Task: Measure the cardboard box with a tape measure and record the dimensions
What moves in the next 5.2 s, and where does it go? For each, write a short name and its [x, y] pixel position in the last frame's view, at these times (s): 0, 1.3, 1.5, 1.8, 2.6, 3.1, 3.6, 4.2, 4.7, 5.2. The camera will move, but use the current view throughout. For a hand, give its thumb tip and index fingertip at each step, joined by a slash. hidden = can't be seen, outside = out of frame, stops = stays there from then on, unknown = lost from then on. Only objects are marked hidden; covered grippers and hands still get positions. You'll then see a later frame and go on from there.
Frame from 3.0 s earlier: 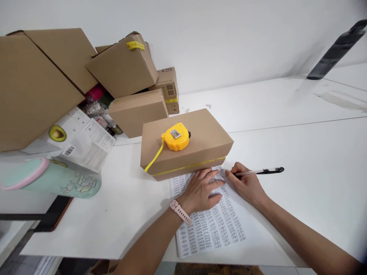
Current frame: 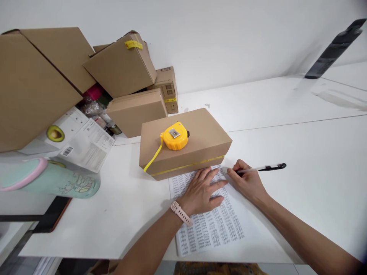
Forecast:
yellow tape measure: [175, 136] [175, 136] [175, 136] [175, 136] [193, 174] [119, 144] [114, 150] [117, 149] [137, 168] [197, 191]
black and white pen: [257, 169] [253, 182] [247, 182] [247, 195] stops
left hand: [223, 199]/[227, 183] [222, 198]/[226, 182] [221, 194]/[226, 184] [186, 164]/[187, 154] [201, 193]/[186, 158] [107, 145]/[115, 140] [103, 146]/[113, 149] [104, 145]/[117, 146] [129, 175]/[131, 169] [193, 193]/[207, 186]
right hand: [227, 169]/[236, 175] [242, 166]/[235, 161] [246, 167]/[231, 162] [248, 168]/[231, 158] [236, 160]/[217, 178] [233, 107]/[234, 119] unknown

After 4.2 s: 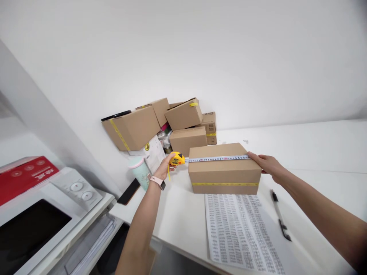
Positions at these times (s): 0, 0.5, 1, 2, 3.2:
yellow tape measure: [177, 159] [193, 169] [232, 194] [235, 183] [188, 195]
left hand: [176, 153]/[178, 157] [196, 166]/[192, 167] [230, 181]/[240, 188] [231, 167]/[238, 175] [189, 189]/[187, 183]
right hand: [246, 153]/[251, 161] [246, 152]/[255, 161] [238, 134]/[234, 141] [220, 146]/[219, 148] [268, 163]/[254, 168]

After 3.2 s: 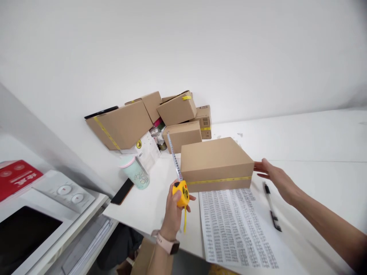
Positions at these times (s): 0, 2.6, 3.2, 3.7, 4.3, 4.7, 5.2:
yellow tape measure: [181, 193] [237, 186] [239, 187] [239, 187] [238, 187] [249, 230] [220, 219]
left hand: [181, 188]/[180, 181] [232, 168]/[240, 175] [233, 170]/[239, 174] [234, 170]/[240, 175] [233, 172]/[238, 176] [266, 251]/[244, 204] [231, 233]/[206, 190]
right hand: [261, 157]/[248, 163] [213, 142]/[204, 140] [213, 141]/[204, 139] [213, 140]/[204, 137] [213, 141]/[205, 139] [249, 128]/[246, 122] [267, 199]/[258, 190]

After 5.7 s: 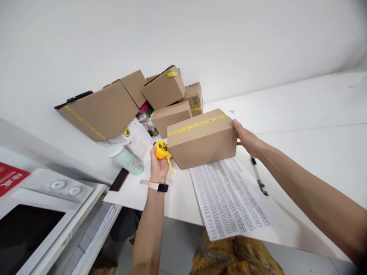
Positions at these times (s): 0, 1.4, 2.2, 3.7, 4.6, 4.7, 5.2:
yellow tape measure: [162, 150] [182, 138] stops
black and white pen: [259, 175] [307, 159] [272, 169] [267, 165] stops
left hand: [153, 144]/[161, 143] [227, 171]/[238, 165] [237, 193]/[243, 185] [235, 190]/[241, 183] [241, 199]/[244, 182] stops
right hand: [236, 118]/[225, 122] [276, 151]/[269, 148] [238, 167]/[247, 170] [239, 166]/[249, 174] stops

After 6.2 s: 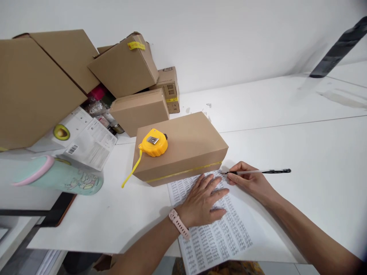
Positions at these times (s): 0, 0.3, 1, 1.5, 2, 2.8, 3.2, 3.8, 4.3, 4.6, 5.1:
black and white pen: [257, 172] [260, 172] [257, 174] [257, 174] [256, 172] [258, 173] [258, 173] [266, 177] [241, 179] stops
right hand: [228, 172]/[233, 175] [229, 172]/[239, 180] [228, 173]/[237, 180] [229, 174]/[237, 180] [230, 174]/[238, 181] [230, 173]/[238, 180] [229, 173]/[238, 180] [235, 168]/[238, 171] [249, 172]/[229, 161] [247, 167]/[235, 156] [262, 161]/[253, 151]

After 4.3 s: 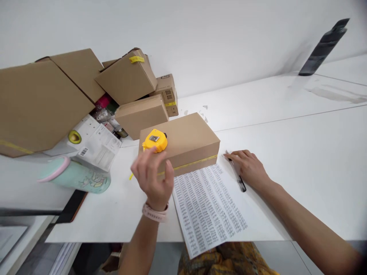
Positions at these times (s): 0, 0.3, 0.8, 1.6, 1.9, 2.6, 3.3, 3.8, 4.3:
yellow tape measure: [155, 141] [157, 141] [160, 138] [179, 179] [179, 189] [123, 149] [126, 150] [123, 149] [198, 217]
left hand: [170, 161]/[168, 154] [166, 150]/[150, 132] [170, 146]/[157, 129] [198, 213]/[181, 170] [194, 234]/[176, 172] [113, 140]/[121, 145] [117, 142]/[126, 146] [112, 141]/[119, 143] [208, 248]/[201, 210]
right hand: [244, 164]/[225, 156] [241, 160]/[230, 151] [252, 153]/[244, 145] [213, 165]/[189, 171] [210, 165]/[191, 169] [206, 120]/[213, 121] [200, 126]/[206, 130] [203, 125]/[208, 129] [180, 120]/[188, 123]

